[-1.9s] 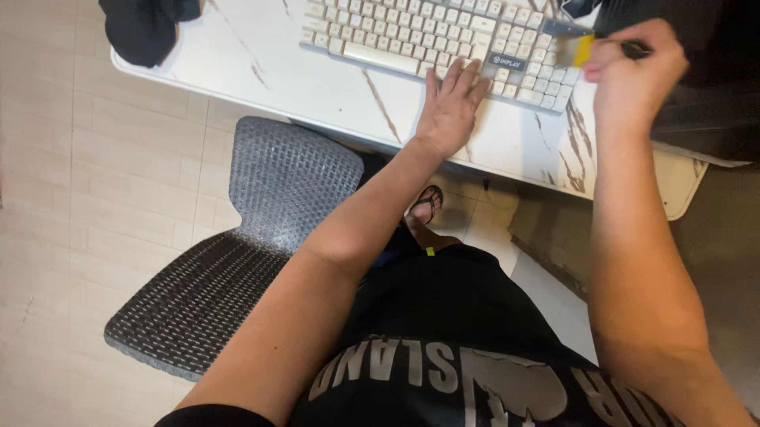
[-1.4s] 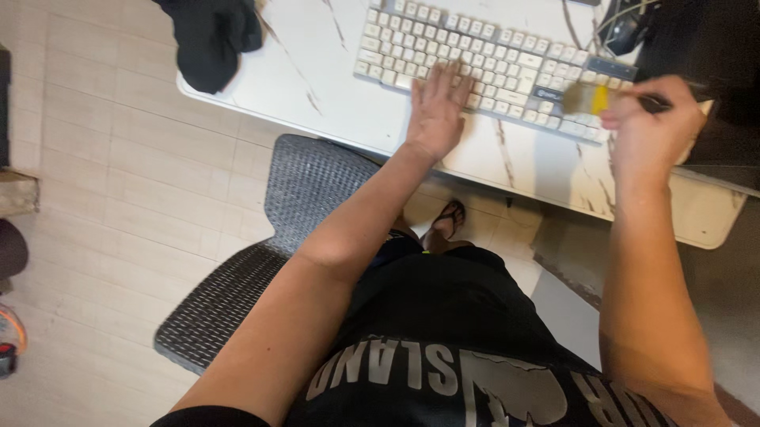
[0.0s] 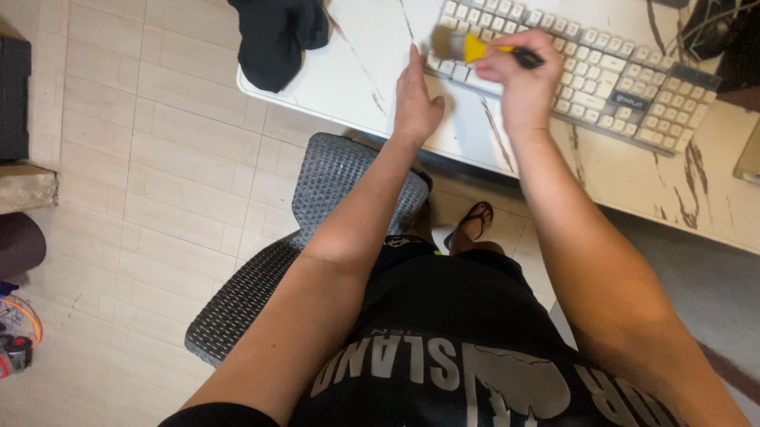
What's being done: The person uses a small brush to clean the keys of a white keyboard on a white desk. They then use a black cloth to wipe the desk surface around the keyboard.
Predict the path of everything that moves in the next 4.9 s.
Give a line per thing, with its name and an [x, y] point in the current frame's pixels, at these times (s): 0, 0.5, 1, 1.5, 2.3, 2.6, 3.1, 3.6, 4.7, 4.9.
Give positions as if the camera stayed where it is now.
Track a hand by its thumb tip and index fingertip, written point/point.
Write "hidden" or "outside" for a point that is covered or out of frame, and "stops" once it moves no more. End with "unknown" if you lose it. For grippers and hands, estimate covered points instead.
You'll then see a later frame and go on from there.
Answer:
small paintbrush with yellow and black handle: [477, 47] [463, 80] [637, 126] [558, 128] [529, 129] [473, 116] [478, 115] [523, 75] [523, 26] [568, 23]
left hand: [439, 100]/[409, 45] [436, 99]/[413, 43] [436, 97]/[411, 46] [441, 95]/[414, 47] [438, 96]/[414, 46] [431, 94]/[414, 47] [428, 93]/[418, 46] [429, 93]/[422, 50] stops
right hand: [490, 53]/[496, 47] [472, 91]/[479, 88] [646, 132]/[656, 130] [554, 147]/[557, 142] [526, 154]/[526, 149] [474, 144]/[477, 142] [493, 132]/[503, 125] [522, 90]/[532, 88] [529, 35]/[535, 17] [568, 14]/[575, 9]

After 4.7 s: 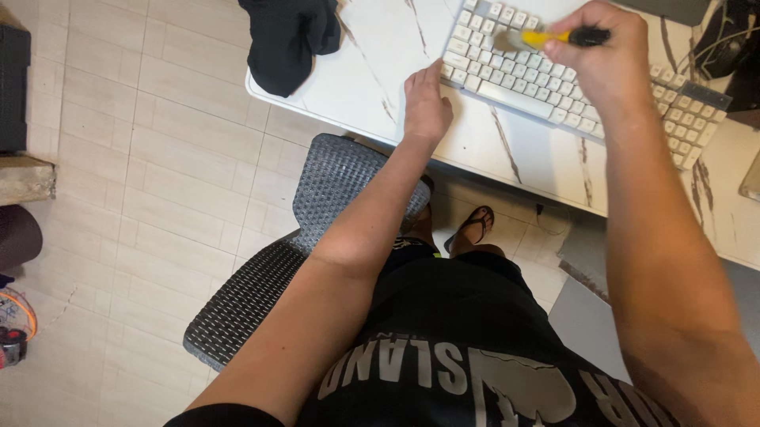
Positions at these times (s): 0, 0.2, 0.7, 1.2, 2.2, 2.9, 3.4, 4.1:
small paintbrush with yellow and black handle: [537, 39] [582, 37] [570, 32] [515, 6] [506, 79] [647, 127] [715, 137] [709, 118]
left hand: [441, 102]/[437, 60] [442, 103]/[437, 60] [440, 102]/[437, 59] [440, 100]/[438, 57] [435, 102]/[437, 59] [441, 104]/[431, 55] [514, 139]/[536, 97] [512, 119]/[525, 86]
right hand: [543, 48]/[550, 31] [582, 29]/[590, 24] [554, 30]/[574, 22] [529, 0]/outside [519, 75]/[524, 66] [668, 127]/[673, 128] [722, 144]/[726, 143] [718, 123]/[724, 122]

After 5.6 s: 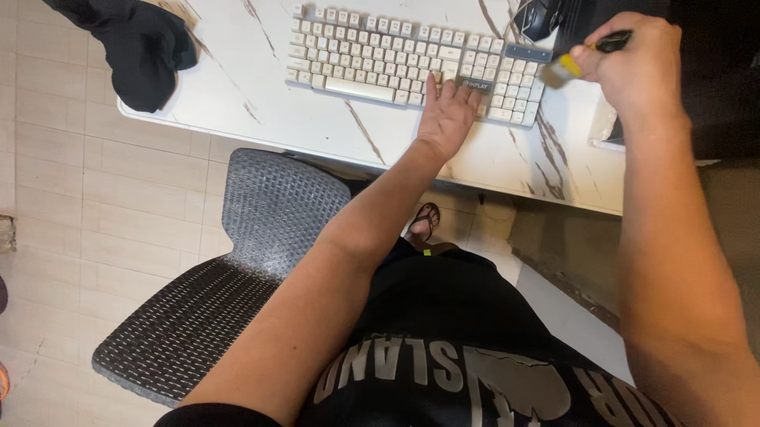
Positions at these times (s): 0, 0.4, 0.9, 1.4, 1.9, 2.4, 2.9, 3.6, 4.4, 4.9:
small paintbrush with yellow and black handle: [574, 63] [547, 96] [581, 115] [544, 53] [509, 54] [463, 34] [419, 10] [373, 38] [462, 49] [555, 76]
black cloth: [142, 47] [142, 47] [142, 47] [142, 47] [142, 47] [142, 47] [142, 47] outside [282, 90] [411, 89]
white keyboard: [417, 65] [414, 62] [420, 56] [379, 8] [372, 1] outside stops
left hand: [461, 113]/[472, 91] [461, 110]/[472, 88] [461, 119]/[468, 100] [428, 79]/[440, 57] [423, 74]/[438, 43] [366, 75]/[354, 37] [346, 76]/[352, 41] [252, 13]/outside [337, 123]/[338, 83] [447, 128]/[455, 91]
right hand: [572, 54]/[583, 46] [566, 75]/[574, 73] [602, 109]/[606, 114] [562, 44]/[565, 50] [522, 44]/[530, 45] [479, 15]/[485, 18] outside/[436, 1] [394, 18]/[399, 19] [498, 32]/[497, 37] [604, 67]/[600, 73]

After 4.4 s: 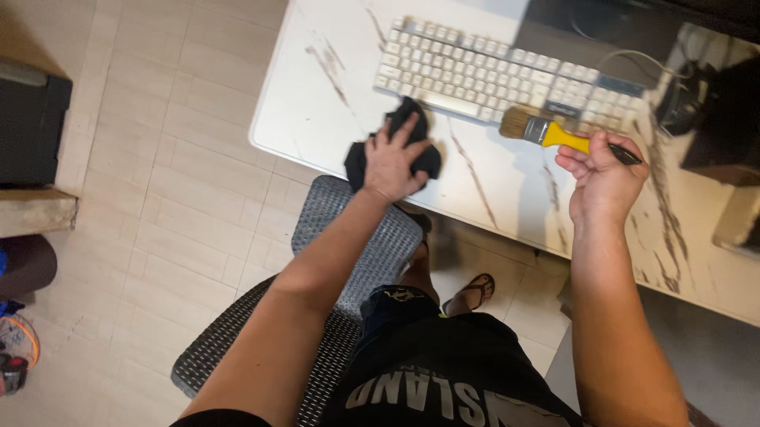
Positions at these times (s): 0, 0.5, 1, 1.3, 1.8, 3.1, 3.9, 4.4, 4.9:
small paintbrush with yellow and black handle: [560, 136] [656, 177] [715, 231] [732, 266] outside [644, 216] [385, 101] [301, 81] [304, 88]
black cloth: [394, 149] [510, 166] [601, 156] [614, 164] [647, 192] [521, 204] [303, 99] [295, 68] [281, 74]
left hand: [421, 177]/[429, 143] [525, 199]/[537, 166] [610, 176]/[620, 123] [618, 179]/[624, 119] [646, 215]/[667, 163] [523, 236]/[548, 201] [335, 118]/[316, 72] [278, 98]/[267, 65] [364, 105]/[348, 73]
right hand: [600, 129]/[597, 133] [702, 177]/[695, 180] [741, 239]/[737, 241] [752, 274]/[739, 272] outside [681, 212]/[674, 211] [406, 119]/[402, 108] [317, 131]/[304, 105] [385, 119]/[397, 81]

